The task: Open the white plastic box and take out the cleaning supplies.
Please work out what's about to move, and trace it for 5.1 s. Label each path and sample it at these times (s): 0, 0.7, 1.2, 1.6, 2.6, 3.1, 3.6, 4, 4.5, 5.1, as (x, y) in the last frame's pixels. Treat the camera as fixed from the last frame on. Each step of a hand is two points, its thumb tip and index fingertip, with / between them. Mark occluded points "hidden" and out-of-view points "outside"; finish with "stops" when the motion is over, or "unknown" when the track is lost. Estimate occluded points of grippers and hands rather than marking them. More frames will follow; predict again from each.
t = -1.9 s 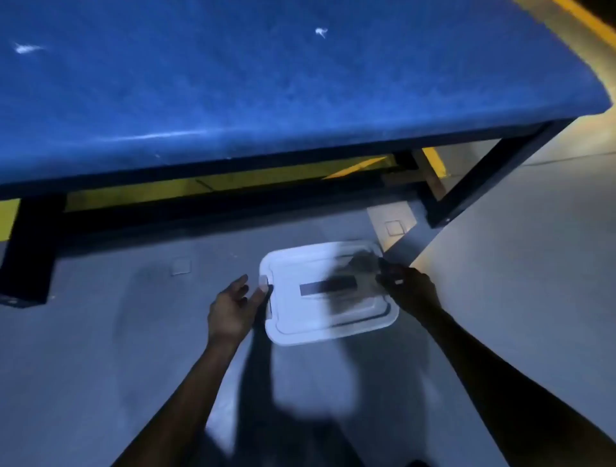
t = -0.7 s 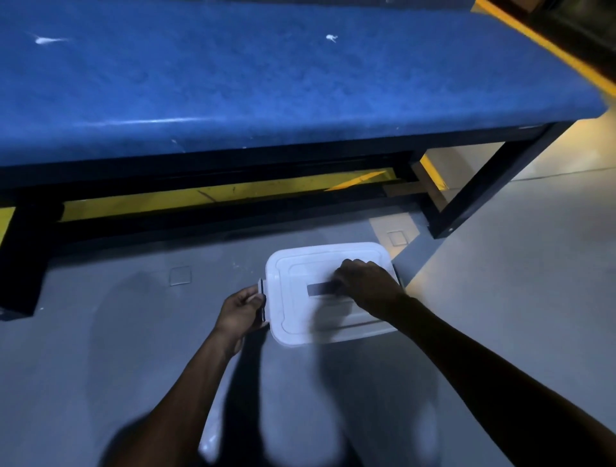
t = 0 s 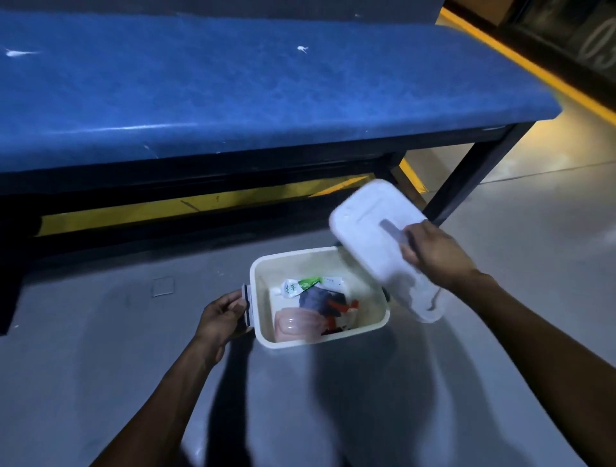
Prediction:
white plastic lid with grey handle: (389, 248) (414, 322) (386, 326) stops
pink spray bottle: (306, 324) (306, 324) (303, 325) (288, 299) (119, 338) (54, 352) stops
blue-purple cloth: (321, 300) (321, 300) (321, 300) (321, 300) (305, 312) (301, 312) (290, 299) (79, 294) (94, 307) (31, 357)
white and green tube: (308, 284) (308, 284) (308, 284) (308, 284) (308, 284) (308, 284) (308, 284) (308, 284) (308, 284) (301, 301)
left hand: (245, 302)/(251, 293) (246, 302)/(254, 295) (223, 271)/(224, 261) (281, 330)/(268, 259) unknown
right hand: (402, 245)/(407, 240) (422, 289)/(426, 288) (339, 309)/(337, 303) (298, 280)/(305, 267) (302, 318)/(322, 299) (308, 324)/(317, 295) (307, 292)/(315, 280) (195, 283)/(197, 249) (298, 295)/(304, 283) (319, 319)/(313, 303)

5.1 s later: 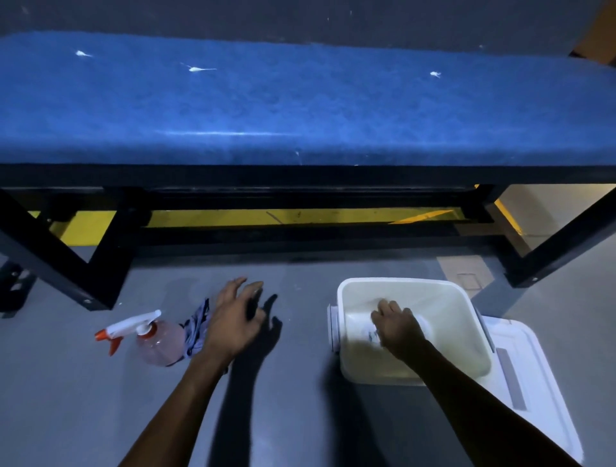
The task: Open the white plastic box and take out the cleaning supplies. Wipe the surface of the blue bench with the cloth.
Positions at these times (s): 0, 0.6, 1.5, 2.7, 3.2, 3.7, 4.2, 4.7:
blue-purple cloth: (197, 329) (197, 329) (197, 329) (180, 335) outside (147, 29) outside outside
white and green tube: (377, 333) (346, 270) (270, 332) (270, 332) (270, 332) (270, 332) hidden hidden
left hand: (259, 309)/(258, 286) (349, 297)/(349, 268) (284, 318)/(273, 303) (103, 99)/(130, 82) (106, 102)/(128, 84) (29, 63)/(34, 66) (19, 74)/(4, 51) (15, 71)/outside
right hand: (398, 357)/(393, 338) (341, 262)/(346, 258) (324, 289)/(326, 280) (201, 365)/(200, 319) (164, 54)/(195, 9) (181, 46)/(188, 31) (30, 45)/(48, 46) (151, 33)/(163, 21)

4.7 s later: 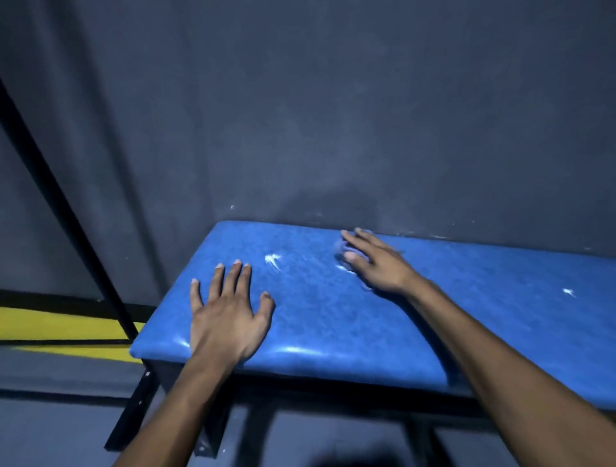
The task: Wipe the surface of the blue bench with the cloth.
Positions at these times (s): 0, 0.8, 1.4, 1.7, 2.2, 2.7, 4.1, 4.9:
blue-purple cloth: (350, 254) (267, 252) (304, 253) (274, 282) (324, 244) (358, 297) (341, 244) (288, 284)
left hand: (264, 291)/(245, 261) (261, 291)/(231, 264) (253, 292)/(232, 264) (252, 292)/(232, 265) (248, 292)/(232, 265) (243, 292)/(231, 266) stops
right hand: (344, 252)/(343, 234) (266, 249)/(263, 237) (310, 250)/(304, 227) (282, 290)/(270, 274) (321, 248)/(319, 233) (365, 303)/(351, 291) (334, 242)/(330, 237) (283, 293)/(278, 279)

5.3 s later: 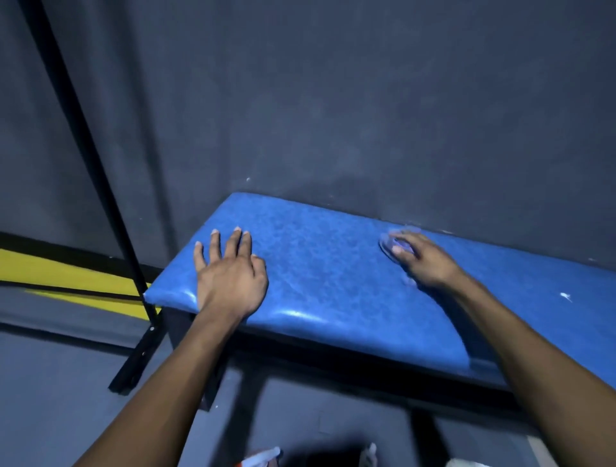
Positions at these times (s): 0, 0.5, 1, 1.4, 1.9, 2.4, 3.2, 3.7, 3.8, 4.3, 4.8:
blue-purple cloth: (398, 246) (353, 286) (436, 260) (572, 330) (560, 318) (549, 312) (557, 292) (608, 349) outside (533, 326) (494, 265)
left hand: (252, 255)/(243, 232) (258, 258)/(245, 236) (342, 263)/(332, 246) (428, 282)/(411, 253) (428, 283)/(412, 253) (429, 282)/(414, 252) (433, 282)/(415, 252) (434, 283)/(414, 254) (433, 283)/(413, 253) (429, 281)/(415, 253) (422, 277)/(412, 253)
right hand: (389, 246)/(385, 238) (348, 296)/(338, 278) (428, 258)/(424, 250) (580, 341)/(558, 327) (570, 331)/(554, 317) (555, 325)/(538, 310) (562, 295)/(547, 285) (611, 368)/(598, 349) outside (539, 344)/(523, 325) (482, 272)/(479, 266)

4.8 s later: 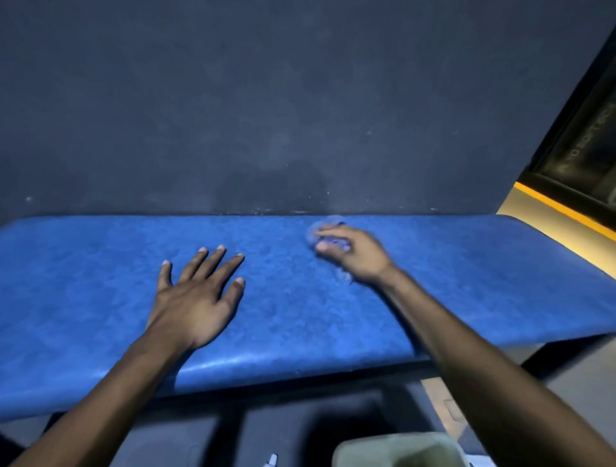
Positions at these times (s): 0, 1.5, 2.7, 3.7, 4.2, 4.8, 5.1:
blue-purple cloth: (328, 241) (299, 264) (229, 277) (38, 301) (77, 233) (136, 245) (194, 337)
left hand: (239, 278)/(239, 249) (239, 280)/(237, 252) outside outside outside outside (63, 307)/(30, 277)
right hand: (317, 252)/(317, 244) (297, 280)/(291, 266) (229, 285)/(214, 277) (35, 314)/(28, 299) (71, 245)/(60, 245) (133, 256)/(121, 248) (202, 349)/(182, 334)

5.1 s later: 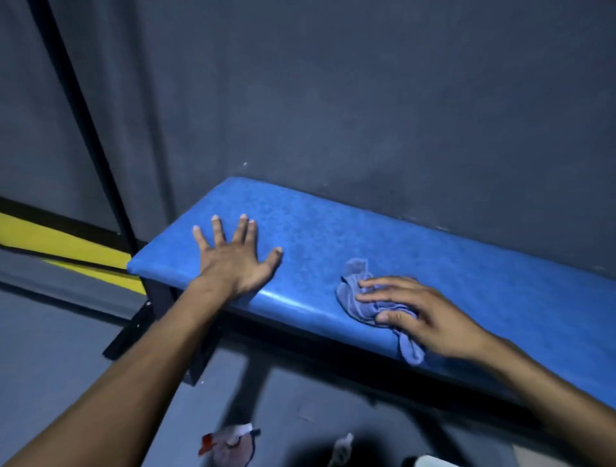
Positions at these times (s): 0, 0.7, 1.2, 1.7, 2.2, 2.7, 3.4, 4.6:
blue-purple cloth: (372, 302) (455, 327) (411, 288) (448, 244) (566, 290) (489, 327) (508, 321) (562, 277)
left hand: (278, 247)/(255, 220) (359, 268)/(354, 239) (360, 264)/(354, 237) (362, 265)/(357, 239) stops
right hand: (377, 314)/(361, 297) (466, 338)/(448, 325) (409, 303)/(401, 287) (435, 241)/(432, 240) (554, 284)/(550, 283) (495, 343)/(482, 328) (517, 338)/(499, 320) (547, 278)/(542, 273)

